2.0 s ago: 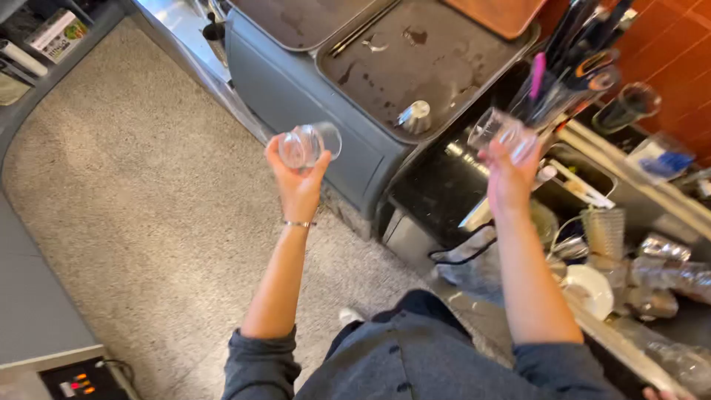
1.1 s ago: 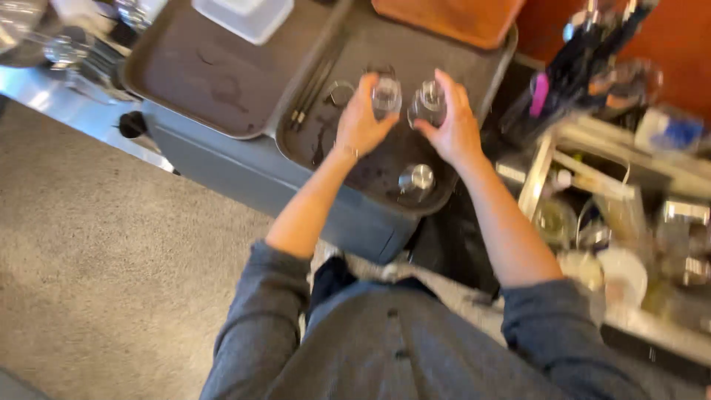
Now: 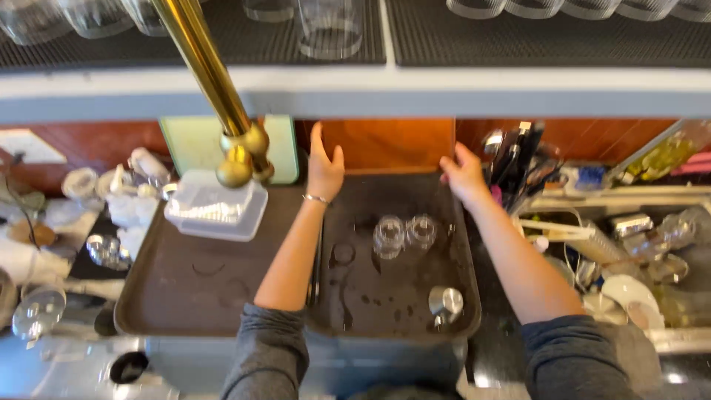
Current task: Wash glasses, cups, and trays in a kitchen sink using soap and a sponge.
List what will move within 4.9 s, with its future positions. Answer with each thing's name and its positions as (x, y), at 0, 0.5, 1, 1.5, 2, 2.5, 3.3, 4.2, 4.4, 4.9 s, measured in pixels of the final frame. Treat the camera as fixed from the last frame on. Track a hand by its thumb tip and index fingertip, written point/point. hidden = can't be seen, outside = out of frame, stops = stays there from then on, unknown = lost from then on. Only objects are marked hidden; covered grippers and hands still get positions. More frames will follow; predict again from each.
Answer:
wooden tray: (389, 144) (384, 237) outside outside outside outside outside outside outside outside
left hand: (339, 147)/(318, 123) (305, 330)/(298, 304) outside outside outside outside outside outside outside outside
right hand: (442, 158)/(440, 147) (495, 271)/(477, 232) outside outside outside outside outside outside outside outside

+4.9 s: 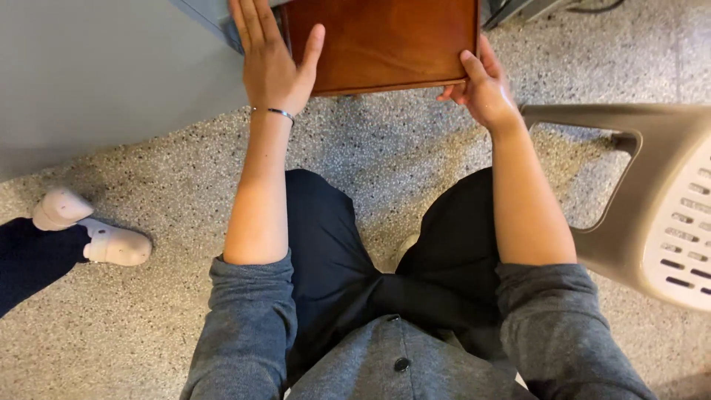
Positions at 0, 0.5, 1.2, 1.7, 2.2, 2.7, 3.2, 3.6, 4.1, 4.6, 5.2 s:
wooden tray: (383, 36) outside outside outside outside outside outside hidden hidden hidden hidden
beige plastic stool: (669, 211) (669, 211) (669, 211) (669, 211) (669, 211) (656, 198) (560, 102) (529, 134) (529, 134) hidden hidden
left hand: (318, 28)/outside (319, 26)/outside (327, 32)/outside (331, 28)/outside (403, 72)/(346, 5) (643, 199)/(608, 141) (519, 118)/(519, 65) outside outside outside outside
right hand: (464, 52)/(461, 28) outside outside outside outside (680, 250)/outside (596, 264)/(602, 243) outside outside outside outside

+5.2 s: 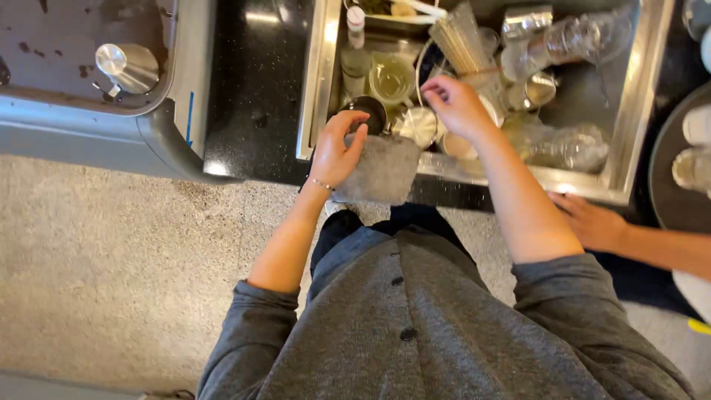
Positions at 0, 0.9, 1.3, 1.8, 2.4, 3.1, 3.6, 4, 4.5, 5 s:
small clear cup: (391, 78) (395, 77) (418, 70) (396, 84) (497, 29) (464, 44) (393, 89) (399, 90) (424, 85) (438, 78)
left hand: (362, 124)/(362, 113) (369, 115)/(361, 108) (429, 95)/(409, 39) (397, 90)/(396, 70) (512, 52)/(497, 13) (479, 43)/(477, 31) (382, 53)/(405, 75) (392, 57)/(402, 74) (432, 57)/(418, 62) (451, 56)/(431, 59)
right hand: (426, 92)/(424, 88) (409, 63)/(403, 59) (428, 55)/(422, 54) (476, 45)/(471, 37) outside outside/(482, 14) outside outside outside outside

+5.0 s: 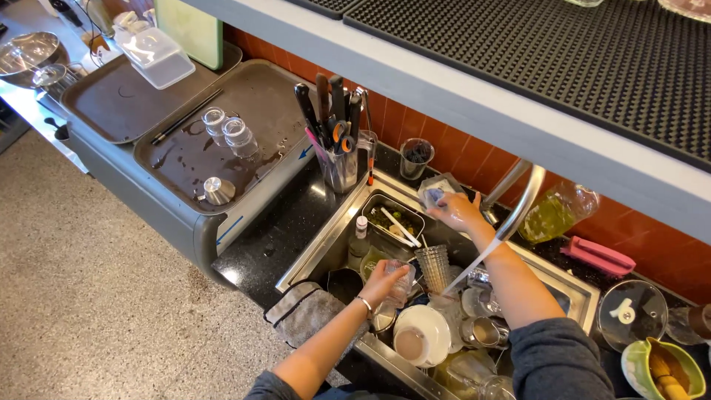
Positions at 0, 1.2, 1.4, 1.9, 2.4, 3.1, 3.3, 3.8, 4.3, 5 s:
small clear cup: (398, 279) (398, 271) (396, 277) (388, 268) (377, 260) (374, 259) (372, 271) (381, 275) (395, 273) (385, 259)
blue sponge: (435, 199) (400, 275) (402, 272) (402, 268) (386, 263) (383, 260) (381, 269) (377, 279) (406, 262) (443, 188)
left hand: (406, 268)/(399, 265) (401, 286)/(408, 272) (395, 294)/(398, 267) (386, 263)/(394, 260) (368, 247)/(373, 259) (370, 250)/(369, 251) (369, 257)/(373, 259) (373, 260)/(377, 274) (387, 256)/(396, 277) (383, 259)/(386, 258)
right hand: (431, 213)/(439, 207) (400, 278)/(393, 278) (413, 256)/(389, 263) (393, 276)/(394, 274) (400, 268)/(386, 261) (388, 251)/(384, 255) (370, 267)/(373, 266) (369, 278)/(371, 274) (416, 246)/(408, 266) (436, 188)/(449, 182)

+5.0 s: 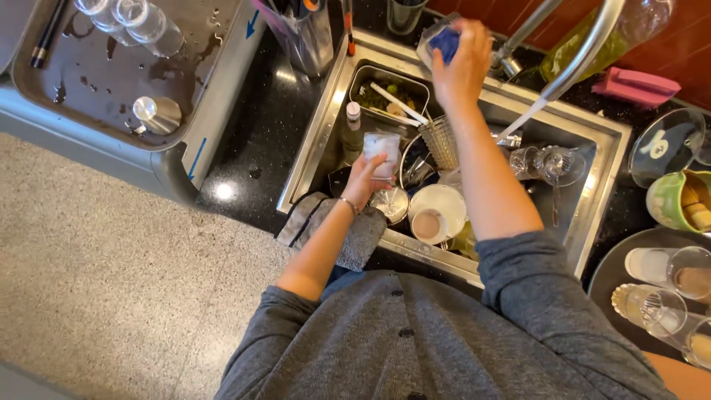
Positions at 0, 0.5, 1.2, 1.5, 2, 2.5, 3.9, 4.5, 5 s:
small clear cup: (381, 154) (400, 155) (490, 167) (479, 156) (444, 135) (425, 114) (428, 121) (420, 120) (436, 131)
blue sponge: (444, 43) (465, 38) stops
curved chrome faucet spout: (602, 22) (602, 22) (602, 22) (623, 0) outside outside stops
left hand: (379, 156)/(382, 152) (410, 169)/(399, 147) (501, 160)/(496, 143) (549, 100)/(556, 71) (486, 63)/(480, 42) (406, 105)/(411, 112) (409, 104)/(406, 112) (408, 108)/(419, 125) (437, 108)/(424, 111)
right hand: (435, 45)/(453, 33) (438, 113)/(434, 115) (512, 148)/(494, 146) (466, 153)/(471, 134) (439, 122)/(444, 104) (429, 104)/(436, 95) (437, 106)/(436, 105) (419, 106)/(425, 96) (449, 113)/(430, 118)

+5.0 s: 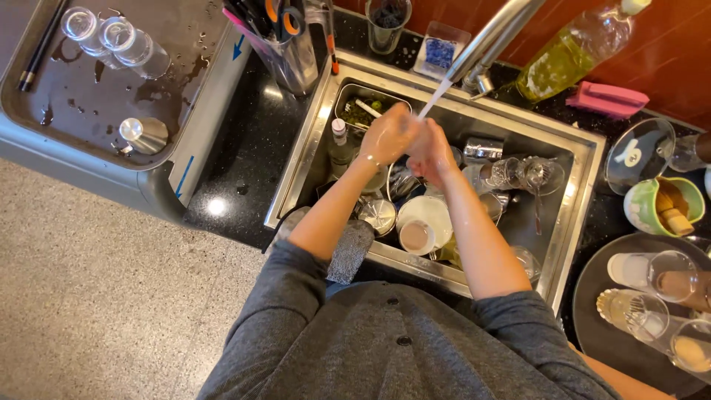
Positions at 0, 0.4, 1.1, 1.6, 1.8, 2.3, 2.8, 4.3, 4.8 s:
small clear cup: (416, 139) (425, 135) (422, 141) (397, 127) (391, 127) (425, 119) (393, 117) (433, 133) (390, 120)
left hand: (415, 117)/(404, 120) (414, 116)/(418, 132) (417, 121)/(414, 112) (387, 115)/(390, 124) (374, 115)/(381, 125) (421, 101)/(420, 106) (372, 112)/(381, 127) (425, 113)/(421, 113) (368, 114)/(374, 120)
right hand: (426, 122)/(410, 127) (431, 129)/(435, 114) (430, 118)/(412, 122) (397, 114)/(402, 105) (390, 116)/(394, 111) (448, 115)/(440, 107) (387, 122)/(390, 104) (463, 124)/(448, 127) (388, 98)/(389, 107)

